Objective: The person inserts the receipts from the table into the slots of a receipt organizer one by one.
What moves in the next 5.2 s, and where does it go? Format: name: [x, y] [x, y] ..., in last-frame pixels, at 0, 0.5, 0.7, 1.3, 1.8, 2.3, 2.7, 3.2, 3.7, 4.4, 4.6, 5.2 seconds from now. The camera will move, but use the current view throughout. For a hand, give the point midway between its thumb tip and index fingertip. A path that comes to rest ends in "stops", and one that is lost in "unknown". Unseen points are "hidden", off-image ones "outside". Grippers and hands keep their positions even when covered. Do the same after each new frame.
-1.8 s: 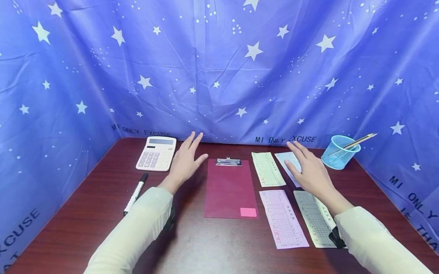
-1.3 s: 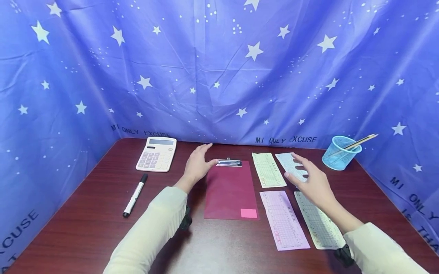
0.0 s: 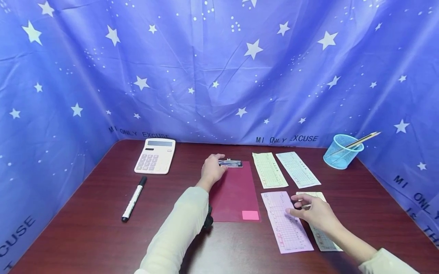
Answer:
dark red clipboard: [233, 190] [233, 190] [233, 190] [233, 190] [231, 194] [228, 197] [227, 198] [229, 198] stops
left hand: [228, 161] [229, 162] [229, 162] [229, 164] [225, 168] stops

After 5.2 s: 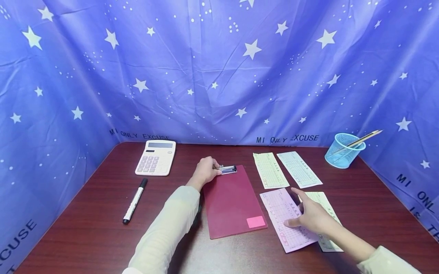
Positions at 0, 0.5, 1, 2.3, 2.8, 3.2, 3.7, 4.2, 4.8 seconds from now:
dark red clipboard: [232, 199] [234, 198] [232, 198] [232, 194] [231, 192] [230, 193] [228, 194] [228, 212] [227, 206]
pink receipt: [287, 218] [287, 217] [291, 209] [243, 213] [236, 209] [232, 211] [228, 211] [225, 198] [224, 189]
right hand: [293, 206] [295, 204] [299, 208] [260, 205] [254, 202] [246, 205] [243, 208] [240, 195] [238, 187]

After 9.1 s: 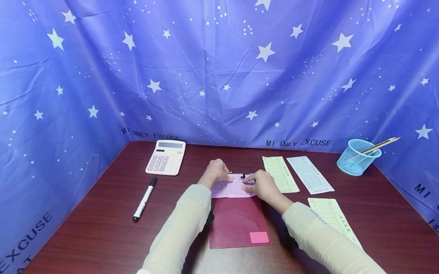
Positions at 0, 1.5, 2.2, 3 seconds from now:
right hand: [246, 186] [267, 189] [255, 208] [259, 203]

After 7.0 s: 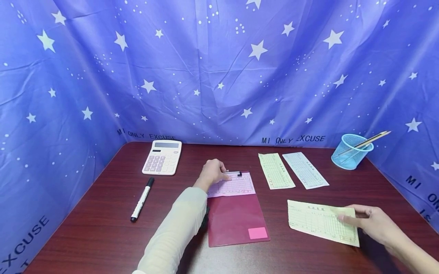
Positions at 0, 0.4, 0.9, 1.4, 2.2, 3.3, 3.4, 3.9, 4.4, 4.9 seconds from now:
dark red clipboard: [235, 207] [234, 207] [231, 226] [234, 224] [235, 212] [235, 208] stops
pale yellow receipt: [322, 223] [306, 202] [255, 199] [233, 200] [230, 194] [231, 190] [231, 192] [230, 191] [229, 187] [229, 185]
right hand: [343, 216] [326, 196] [272, 188] [248, 192] [247, 191] [247, 188] stops

